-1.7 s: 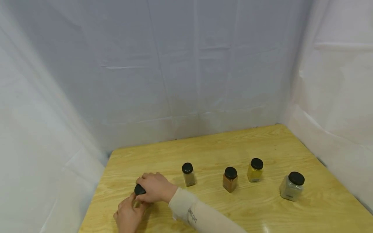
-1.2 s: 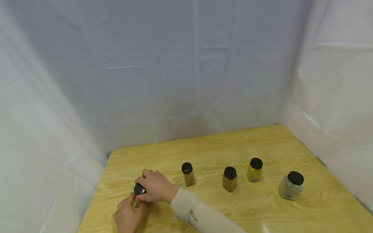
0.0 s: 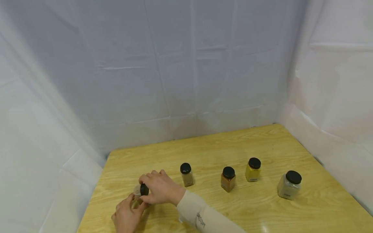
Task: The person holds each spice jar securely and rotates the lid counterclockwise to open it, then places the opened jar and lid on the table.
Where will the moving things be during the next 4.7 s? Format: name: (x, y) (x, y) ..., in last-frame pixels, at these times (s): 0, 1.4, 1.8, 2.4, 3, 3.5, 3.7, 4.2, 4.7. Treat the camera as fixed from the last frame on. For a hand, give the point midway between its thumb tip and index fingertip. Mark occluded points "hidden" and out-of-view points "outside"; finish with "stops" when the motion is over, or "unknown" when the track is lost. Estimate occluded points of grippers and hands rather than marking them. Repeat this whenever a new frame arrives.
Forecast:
black spice jar lid: (144, 189) (152, 197) (154, 199) (157, 203) (159, 208) (160, 213) (162, 214) (163, 216) (164, 217)
right hand: (137, 188) (146, 196) (147, 197) (151, 201) (151, 206) (153, 210) (154, 211) (156, 212) (158, 214)

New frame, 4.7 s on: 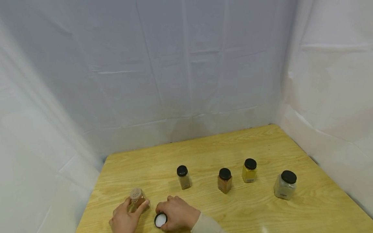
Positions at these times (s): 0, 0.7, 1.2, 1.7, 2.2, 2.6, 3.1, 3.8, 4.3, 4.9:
left hand: (137, 194) (137, 184) (148, 176) (166, 171) (174, 173) stops
right hand: (155, 218) (154, 202) (161, 185) (171, 170) (178, 168) stops

